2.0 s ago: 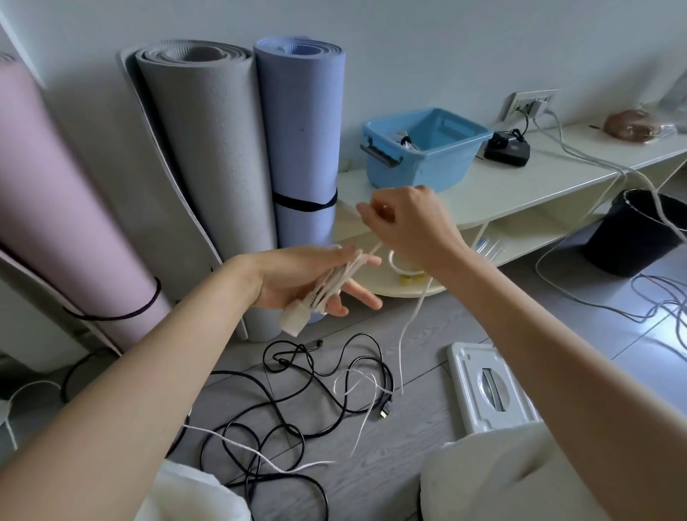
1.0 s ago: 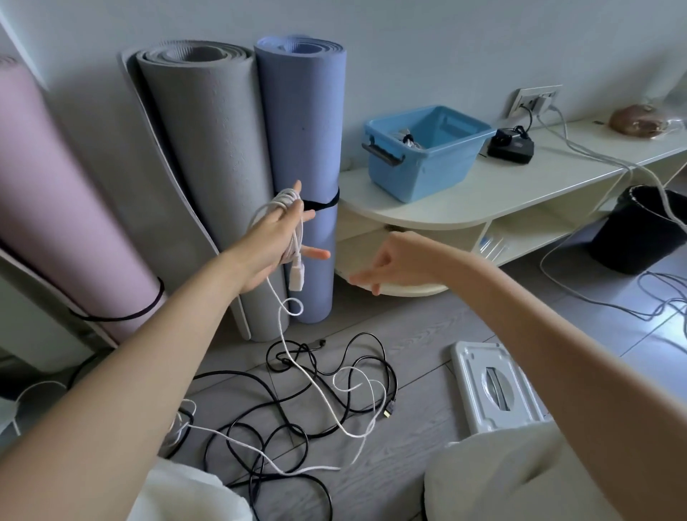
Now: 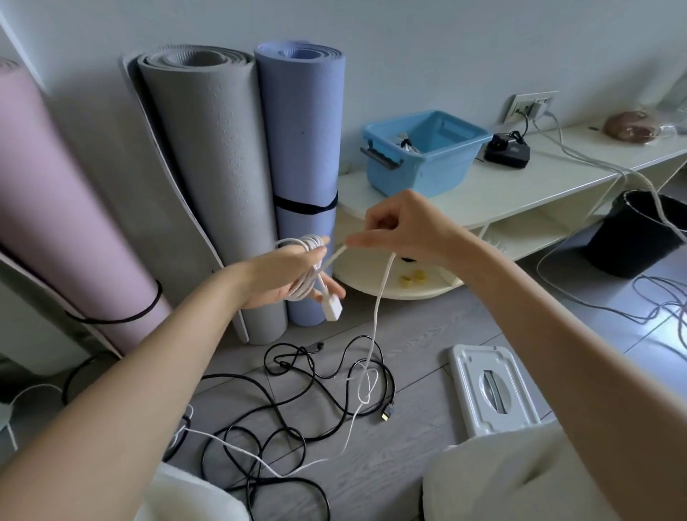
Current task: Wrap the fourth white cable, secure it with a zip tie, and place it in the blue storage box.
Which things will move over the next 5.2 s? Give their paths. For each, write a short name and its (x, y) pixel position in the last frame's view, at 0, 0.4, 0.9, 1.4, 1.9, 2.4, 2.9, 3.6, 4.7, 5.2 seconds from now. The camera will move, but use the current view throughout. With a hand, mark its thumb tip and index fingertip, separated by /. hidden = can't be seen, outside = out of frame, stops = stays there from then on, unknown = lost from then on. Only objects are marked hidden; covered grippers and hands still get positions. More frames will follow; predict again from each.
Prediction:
white extension cable: (309, 266) (339, 252) (266, 219) (349, 260) (275, 209) (292, 241) (307, 243) (332, 251) (298, 208) (305, 245)
left hand: (332, 250)/(341, 273) (354, 206)/(401, 233) (279, 183)/(273, 181) (382, 273)/(402, 269) (281, 145)/(266, 158) (321, 198)/(295, 181) (330, 189)/(314, 192) (363, 262)/(382, 250) (290, 161)/(297, 175) (312, 203)/(309, 229)
right hand: (345, 239)/(380, 246) (359, 202)/(381, 237) (323, 278)/(358, 277) (370, 201)/(401, 216) (329, 276)/(352, 281) (343, 267)/(384, 261) (325, 261)/(372, 256) (344, 188)/(372, 245) (331, 292)/(335, 296) (339, 294)/(369, 302)

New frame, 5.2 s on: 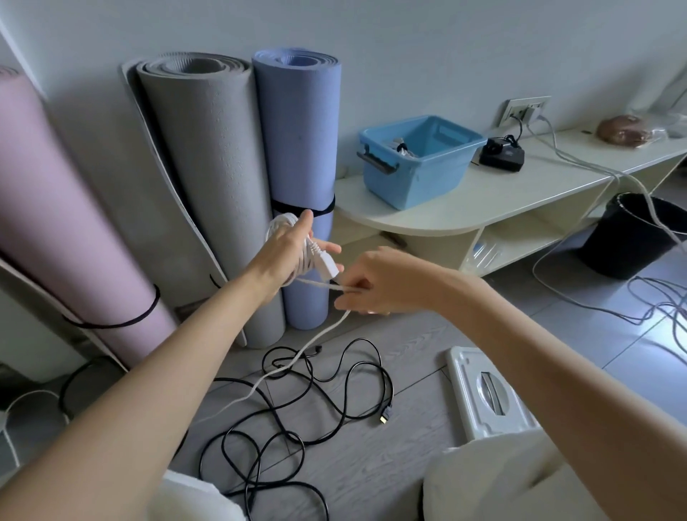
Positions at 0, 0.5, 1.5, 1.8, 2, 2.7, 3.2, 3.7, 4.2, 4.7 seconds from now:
white extension cable: (303, 249) (352, 245) (306, 212) (293, 229) (315, 243) (363, 260) (342, 201) (278, 199) (336, 238) (323, 242)
left hand: (309, 208)/(307, 233) (372, 238)/(365, 251) (298, 175)/(305, 179) (278, 177)/(314, 203) (316, 184)/(347, 226) (369, 209)/(363, 245) (327, 153)/(336, 176) (228, 156)/(281, 160) (319, 173)/(374, 224) (321, 193)/(356, 216)
right hand: (337, 297)/(366, 305) (379, 236)/(390, 253) (326, 282)/(344, 314) (332, 279)/(347, 285) (348, 251)/(370, 256) (361, 190)/(394, 234) (399, 173)/(409, 209) (318, 308)/(324, 305) (325, 268)/(332, 289) (341, 270)/(361, 275)

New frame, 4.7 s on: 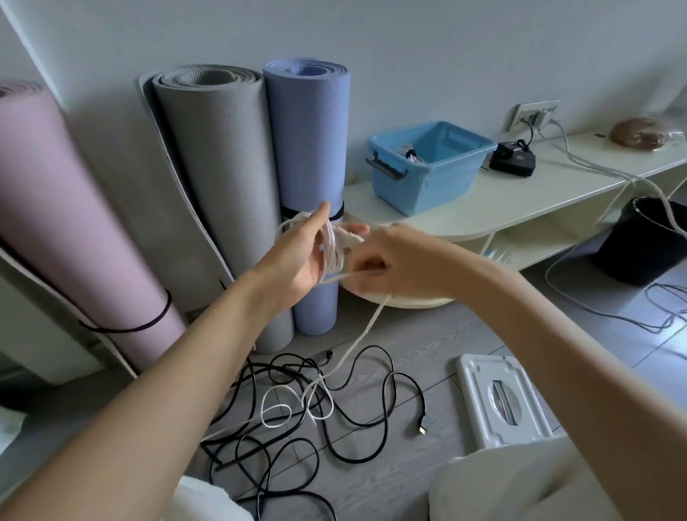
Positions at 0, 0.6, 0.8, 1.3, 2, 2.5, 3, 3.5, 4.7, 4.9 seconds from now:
white extension cable: (331, 249) (330, 231) (349, 242) (307, 222) (357, 258) (362, 258) (369, 224) (353, 250) (304, 211) (295, 225)
left hand: (329, 201)/(364, 223) (333, 193)/(320, 217) (343, 193)/(338, 226) (278, 171)/(322, 192) (396, 281)/(391, 277) (387, 241)/(371, 258) (345, 179)/(375, 226) (372, 200)/(380, 227) (326, 205)/(317, 234) (315, 222)/(301, 241)
right hand: (349, 277)/(369, 282) (450, 147)/(494, 169) (416, 184)/(441, 212) (338, 300)/(367, 302) (367, 254)/(411, 257) (363, 186)/(374, 248) (394, 193)/(400, 215) (362, 192)/(369, 226) (358, 245)/(378, 253) (394, 206)/(403, 216)

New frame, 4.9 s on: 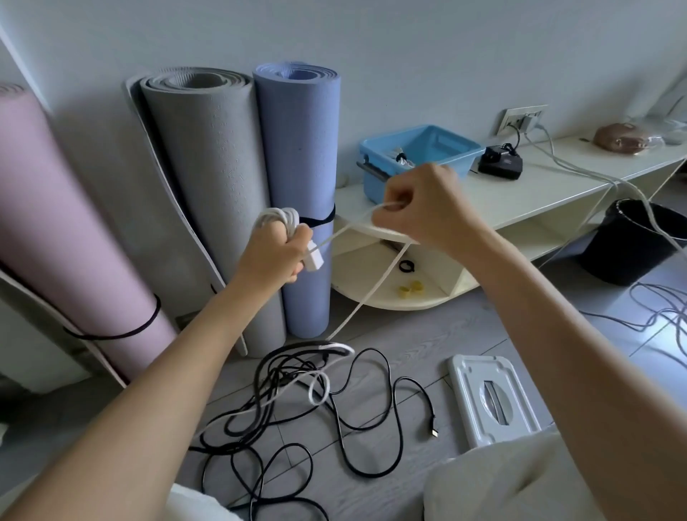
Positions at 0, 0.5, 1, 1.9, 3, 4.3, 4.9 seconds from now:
white extension cable: (286, 228) (328, 263) (316, 244) (296, 238) (330, 225) (264, 204) (319, 263)
left hand: (306, 225)/(292, 244) (369, 243)/(371, 277) (336, 249)/(339, 264) (273, 190)/(300, 197) (350, 203)/(339, 211) (249, 146)/(254, 163) (330, 197)/(342, 265)
right hand: (384, 209)/(393, 219) (368, 228)/(381, 231) (395, 237)/(400, 273) (357, 218)/(372, 246) (377, 209)/(381, 233) (330, 264)/(352, 292) (351, 218)/(407, 217)

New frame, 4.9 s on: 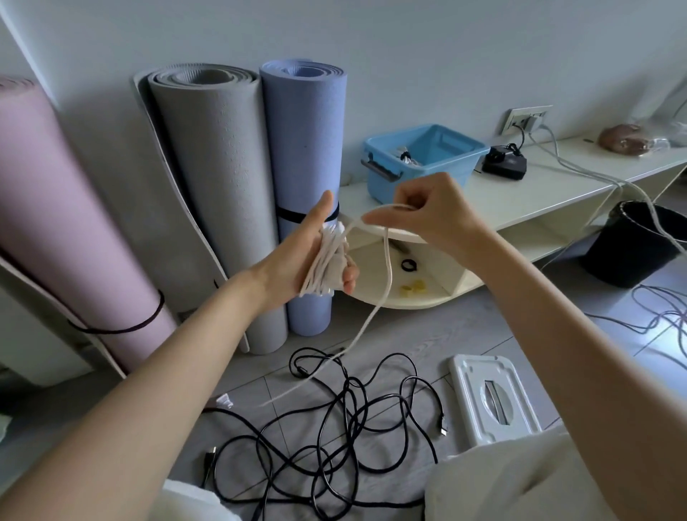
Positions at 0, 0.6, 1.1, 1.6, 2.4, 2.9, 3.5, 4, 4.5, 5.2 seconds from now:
white extension cable: (325, 260) (324, 219) (292, 250) (335, 231) (327, 271) (290, 225) (316, 257) (345, 282) (349, 279) (367, 310)
left hand: (337, 194)/(348, 262) (308, 158)/(308, 191) (315, 189)/(318, 260) (353, 204)/(330, 210) (369, 227)/(347, 268) (268, 165)/(286, 181) (322, 215)/(338, 229) (347, 196)/(370, 247) (363, 246)/(353, 255) (380, 292)/(378, 288)
right hand: (358, 216)/(414, 215) (348, 221)/(369, 253) (344, 240)/(389, 237) (356, 204)/(377, 243) (359, 220)/(407, 233) (352, 281)/(351, 292) (351, 242)/(357, 218) (341, 240)/(339, 235) (350, 230)/(366, 241) (374, 284)/(380, 294)

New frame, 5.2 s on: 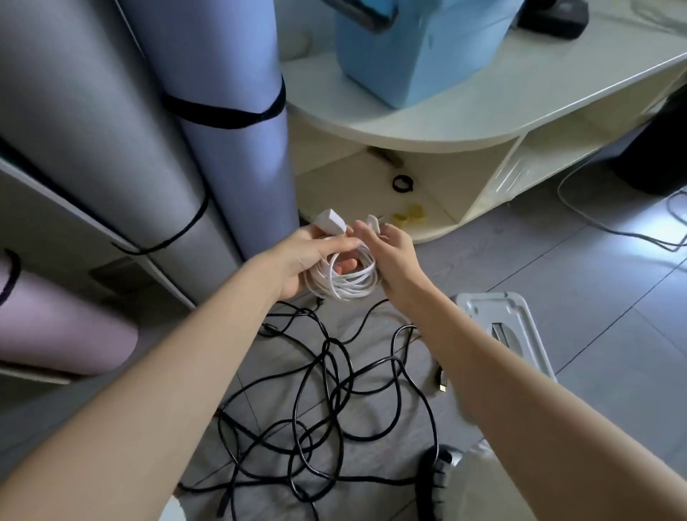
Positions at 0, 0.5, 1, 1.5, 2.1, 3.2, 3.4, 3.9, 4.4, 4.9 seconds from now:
white extension cable: (341, 266) (333, 271) (299, 257) (204, 293) (206, 339) (257, 382) (245, 373) (228, 346) (226, 313) (253, 291)
yellow cable tie: (399, 218) (401, 215) (310, 216) (219, 214) (262, 388) (273, 219) (269, 185) (303, 158) (230, 195) (278, 163)
left hand: (360, 241)/(356, 234) (339, 248)/(338, 246) (305, 211)/(294, 219) (247, 260)/(218, 239) (232, 236)/(234, 225) (290, 274)/(247, 285) (282, 268)/(226, 262) (277, 215)/(213, 254) (255, 186)/(217, 216) (293, 243)/(262, 170)
right hand: (351, 225)/(361, 240) (406, 234)/(397, 214) (311, 226)/(314, 220) (240, 115)/(245, 143) (237, 308)/(221, 332) (249, 225)/(216, 137) (249, 188)/(232, 38) (339, 73)/(336, 56) (235, 168)/(217, 204) (261, 187)/(295, 180)

